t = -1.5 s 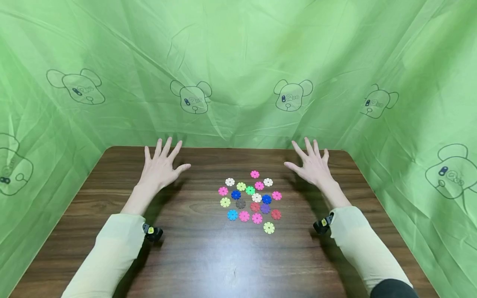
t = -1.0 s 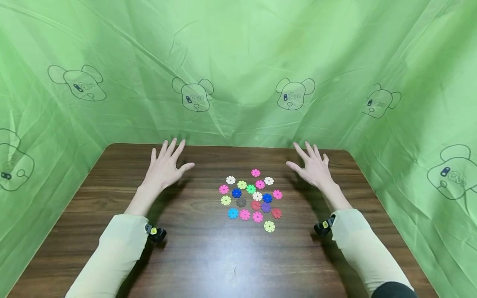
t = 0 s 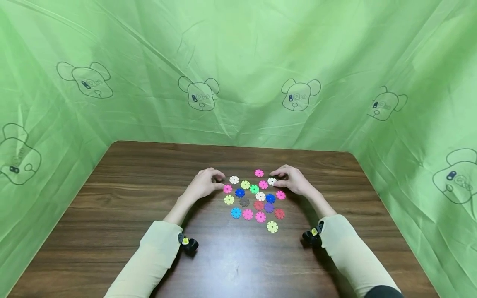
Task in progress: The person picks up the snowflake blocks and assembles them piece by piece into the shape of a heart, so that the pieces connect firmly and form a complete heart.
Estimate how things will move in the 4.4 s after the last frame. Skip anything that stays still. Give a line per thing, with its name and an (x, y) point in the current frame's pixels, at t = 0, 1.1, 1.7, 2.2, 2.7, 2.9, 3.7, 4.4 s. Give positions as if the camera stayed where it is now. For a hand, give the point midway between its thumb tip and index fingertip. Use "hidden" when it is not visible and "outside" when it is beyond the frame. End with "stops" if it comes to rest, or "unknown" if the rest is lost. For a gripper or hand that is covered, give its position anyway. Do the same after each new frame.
pink snowflake block: (227, 189) (225, 183) (224, 176) (230, 179) (235, 183) stops
white snowflake block: (272, 181) (272, 177) (261, 176) (250, 179) (245, 181) stops
left hand: (223, 182) (225, 185) (223, 174) (229, 178) (235, 179) stops
right hand: (272, 180) (270, 178) (260, 175) (250, 178) (246, 180) (245, 180) stops

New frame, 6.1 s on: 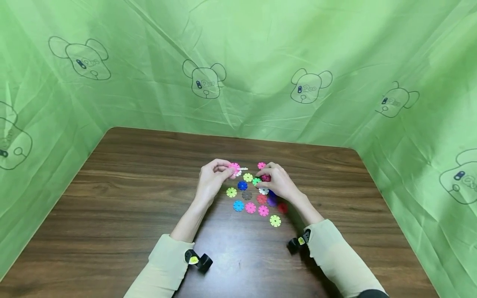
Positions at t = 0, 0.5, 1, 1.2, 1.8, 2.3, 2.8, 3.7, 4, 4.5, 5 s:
pink snowflake block: (235, 169) (234, 168) (235, 169) (235, 170) (240, 176) (241, 178) (241, 179) (242, 175) (239, 173) (236, 170) (235, 169)
white snowflake block: (243, 169) (242, 168) (243, 171) (241, 174) (242, 184) (244, 185) (244, 188) (250, 178) (249, 171) (245, 167) (244, 166)
green snowflake block: (256, 181) (256, 181) (257, 182) (257, 175) (251, 174) (250, 173) (249, 175) (244, 165) (238, 163) (234, 162) (232, 161)
left hand: (232, 168) (231, 168) (232, 168) (234, 169) (240, 171) (242, 172) (242, 174) (241, 170) (238, 167) (236, 166) (234, 164)
right hand: (255, 182) (256, 184) (257, 183) (257, 176) (252, 172) (251, 173) (249, 176) (254, 167) (256, 169) (262, 182) (268, 186)

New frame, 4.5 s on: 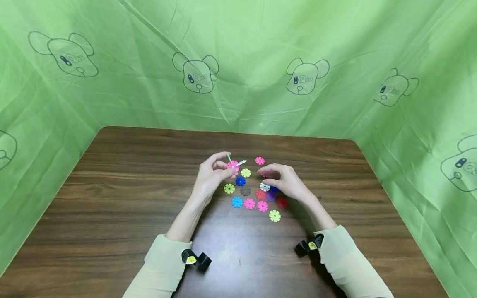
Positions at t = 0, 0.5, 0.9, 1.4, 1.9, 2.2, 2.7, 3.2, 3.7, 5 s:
pink snowflake block: (233, 166) (231, 165) (231, 165) (232, 165) (234, 164) (237, 164) (238, 163) (238, 165) (239, 165) (231, 183)
white snowflake block: (241, 163) (240, 162) (240, 161) (241, 162) (244, 164) (246, 164) (247, 164) (247, 166) (248, 165) (232, 173)
green snowflake block: (230, 158) (228, 157) (228, 156) (229, 157) (232, 157) (236, 159) (237, 157) (237, 158) (235, 159) (223, 183)
dark blue snowflake block: (274, 189) (274, 189) (274, 189) (275, 186) (266, 166) (259, 161) (258, 162) (256, 162) (254, 161) (233, 165)
right hand: (260, 178) (266, 182) (272, 187) (273, 187) (266, 166) (259, 160) (259, 161) (257, 163) (256, 158) (232, 160)

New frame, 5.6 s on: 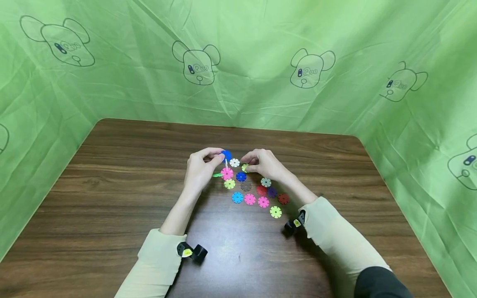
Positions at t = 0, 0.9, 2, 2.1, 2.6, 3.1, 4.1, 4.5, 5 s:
pink snowflake block: (227, 174) (226, 173) (230, 176) (231, 177) (234, 179) (234, 180) (230, 184) (231, 185) (234, 182)
white snowflake block: (226, 164) (224, 163) (230, 167) (230, 167) (233, 170) stops
green snowflake block: (218, 175) (216, 174) (220, 177) (221, 178) (223, 180) stops
dark blue snowflake block: (227, 156) (224, 154) (229, 158) (230, 158) (233, 162) stops
left hand: (222, 153) (220, 153) (226, 156) (227, 157) (230, 159) (231, 160) stops

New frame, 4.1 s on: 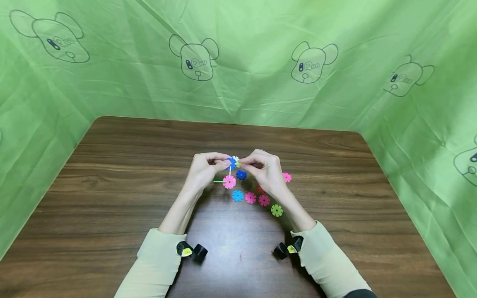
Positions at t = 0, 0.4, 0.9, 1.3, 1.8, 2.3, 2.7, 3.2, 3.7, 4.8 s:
pink snowflake block: (230, 182) (230, 183) (233, 180) (234, 178) (235, 179) (226, 173) (223, 171) (222, 170) (223, 171) (229, 163)
white snowflake block: (230, 171) (231, 172) (232, 170) (231, 168) (232, 170) (223, 164) (219, 162) (218, 161) (219, 162) (228, 160)
green snowflake block: (219, 182) (219, 182) (223, 181) (223, 180) (225, 182) (216, 177) (213, 176) (213, 175) (213, 176) (220, 165)
dark blue snowflake block: (232, 163) (232, 165) (232, 162) (231, 160) (232, 162) (221, 157) (217, 156) (216, 155) (218, 155) (228, 152)
yellow-green snowflake block: (239, 164) (239, 164) (240, 160) (240, 160) (238, 159) (228, 153) (224, 151) (223, 150) (225, 151) (237, 152)
dark blue snowflake block: (241, 175) (241, 175) (241, 175) (241, 175) (241, 175) (241, 175) (241, 175) (241, 174) (241, 173) (252, 153)
left hand: (229, 162) (229, 162) (229, 160) (229, 159) (232, 159) (222, 153) (217, 150) (216, 150) (217, 150) (229, 151)
right hand: (238, 165) (237, 166) (238, 160) (240, 159) (238, 158) (239, 163) (235, 174) (236, 174) (238, 173) (251, 152)

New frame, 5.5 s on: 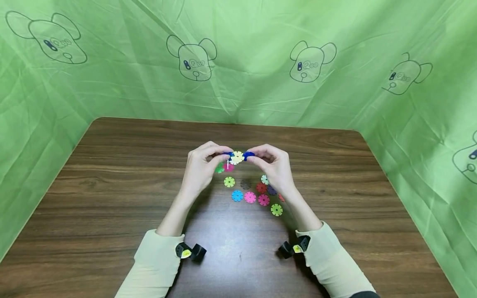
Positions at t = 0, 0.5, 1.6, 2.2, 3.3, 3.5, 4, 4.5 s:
pink snowflake block: (229, 167) (228, 171) (237, 179) (233, 181) (223, 180) (223, 181) (227, 183) (233, 186)
white snowflake block: (228, 164) (227, 167) (230, 174) (224, 175) (215, 175) (215, 175) (219, 178) (224, 181)
green snowflake block: (220, 171) (220, 174) (230, 188) (227, 190) (216, 189) (217, 190) (221, 192) (227, 195)
dark blue snowflake block: (229, 155) (229, 158) (224, 167) (217, 171) (209, 170) (210, 171) (212, 173) (217, 176)
yellow-green snowflake block: (238, 156) (237, 159) (232, 160) (222, 162) (214, 162) (215, 163) (219, 164) (223, 166)
dark blue snowflake block: (248, 156) (246, 157) (237, 155) (228, 155) (221, 154) (222, 155) (225, 157) (230, 159)
white snowflake block: (235, 161) (235, 161) (235, 161) (235, 161) (235, 159) (236, 158) (242, 152) (241, 158)
left hand: (230, 153) (229, 154) (226, 151) (221, 154) (215, 153) (215, 154) (219, 156) (224, 158)
right hand: (247, 155) (245, 159) (237, 149) (228, 149) (232, 159) (234, 157) (241, 151) (240, 157)

